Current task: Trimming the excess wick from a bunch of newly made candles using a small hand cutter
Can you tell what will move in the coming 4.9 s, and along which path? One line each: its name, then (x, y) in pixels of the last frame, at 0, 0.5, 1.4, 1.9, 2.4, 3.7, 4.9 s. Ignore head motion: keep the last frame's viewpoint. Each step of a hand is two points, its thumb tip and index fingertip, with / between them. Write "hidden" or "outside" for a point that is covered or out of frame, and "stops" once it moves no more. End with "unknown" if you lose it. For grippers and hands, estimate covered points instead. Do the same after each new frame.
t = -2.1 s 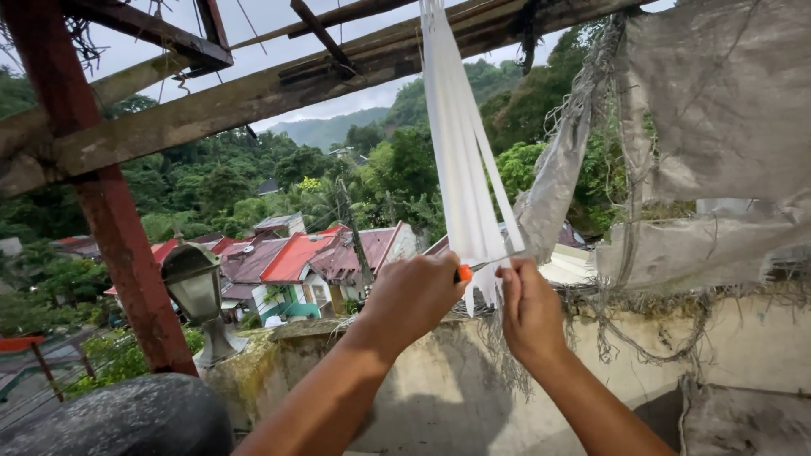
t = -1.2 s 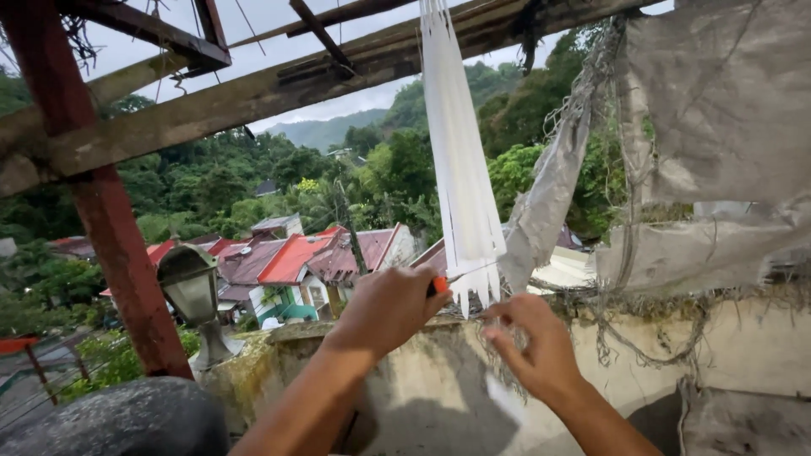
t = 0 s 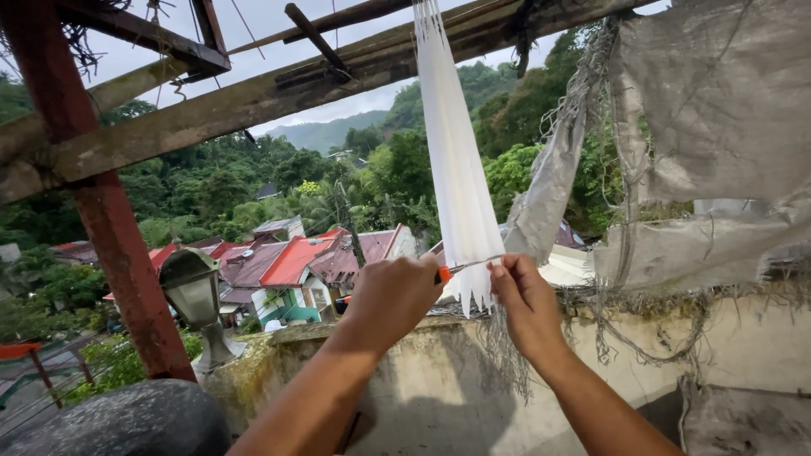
left hand: (439, 287)/(425, 285) (456, 291)/(440, 286) (452, 287)/(434, 291) (445, 295)/(429, 291) (433, 286)/(419, 286) (445, 288)/(429, 294) (440, 286)/(428, 286)
right hand: (498, 267)/(489, 272) (501, 273)/(491, 278) (484, 325)/(477, 314) (469, 278)/(484, 274) (483, 274)/(480, 276) (487, 312)/(483, 309) (475, 275)/(478, 280)

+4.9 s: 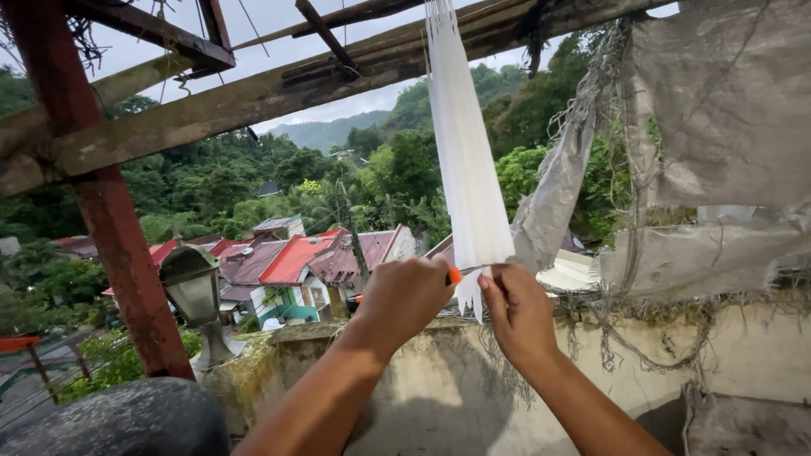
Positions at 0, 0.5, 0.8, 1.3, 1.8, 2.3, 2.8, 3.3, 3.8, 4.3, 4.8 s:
small cutter with orange handle: (454, 275) (460, 285) (436, 290) (438, 284) (454, 277) (466, 280) (449, 286) (450, 277) (458, 278) (462, 278) (459, 286)
left hand: (446, 288)/(433, 288) (451, 287)/(440, 299) (437, 295)/(424, 304) (439, 297)/(422, 295) (448, 289)/(436, 285) (460, 291)/(445, 291) (452, 296)/(432, 292) (439, 288)/(429, 290) (450, 293)/(437, 288) (456, 290)/(443, 289) (451, 287)/(440, 297)
right hand: (483, 278)/(485, 284) (480, 301)/(469, 301) (504, 299)/(504, 295) (488, 275)/(491, 272) (490, 280)/(494, 279) (485, 295)/(481, 292) (482, 278)/(486, 267) (490, 277)/(489, 280) (496, 279)/(486, 283) (495, 281)/(484, 281) (493, 310)/(483, 303)

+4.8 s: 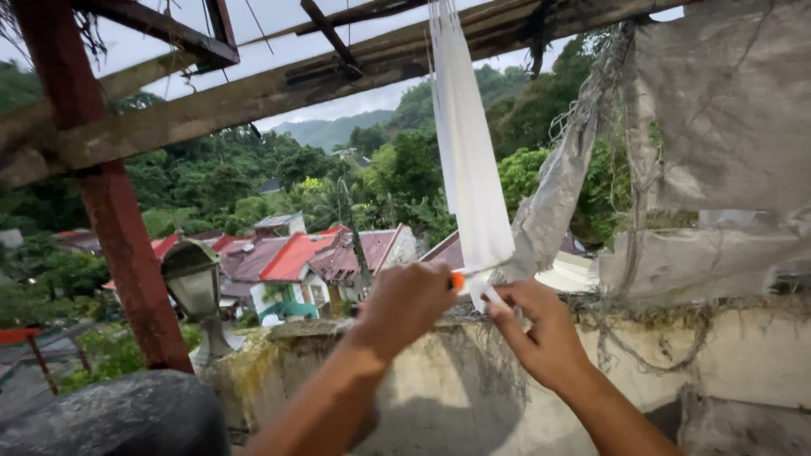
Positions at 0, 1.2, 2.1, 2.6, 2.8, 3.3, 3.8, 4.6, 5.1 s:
small cutter with orange handle: (456, 280) (436, 278) (452, 275) (456, 275) (460, 275) (432, 285) (429, 290) (433, 275) (449, 274)
left hand: (448, 281)/(437, 291) (430, 289)/(416, 289) (447, 290)/(433, 286) (449, 287)/(438, 287) (453, 286)/(441, 284) (432, 285)/(419, 293) (432, 302)/(417, 295) (426, 286)/(415, 283) (443, 288)/(429, 282)
right hand: (488, 304)/(479, 297) (479, 277)/(480, 273) (490, 280)/(480, 280) (496, 277)/(485, 279) (489, 294)/(482, 292) (485, 301)/(486, 299) (465, 283)/(459, 274) (468, 277)/(467, 280) (478, 277)/(479, 283)

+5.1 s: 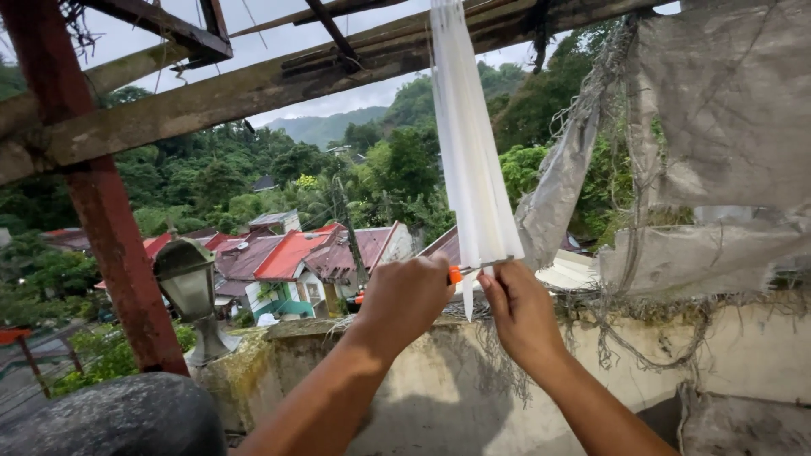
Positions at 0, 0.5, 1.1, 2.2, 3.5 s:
small cutter with orange handle: (454, 275) (451, 277) (428, 297) (420, 287) (428, 278)
left hand: (447, 289)/(434, 283) (444, 288)/(433, 286) (426, 296)/(417, 310) (417, 298)/(408, 290) (405, 280)/(406, 297)
right hand: (483, 277)/(485, 283) (484, 279)/(484, 286) (483, 310)/(489, 298) (464, 283)/(454, 276) (483, 294)/(470, 317)

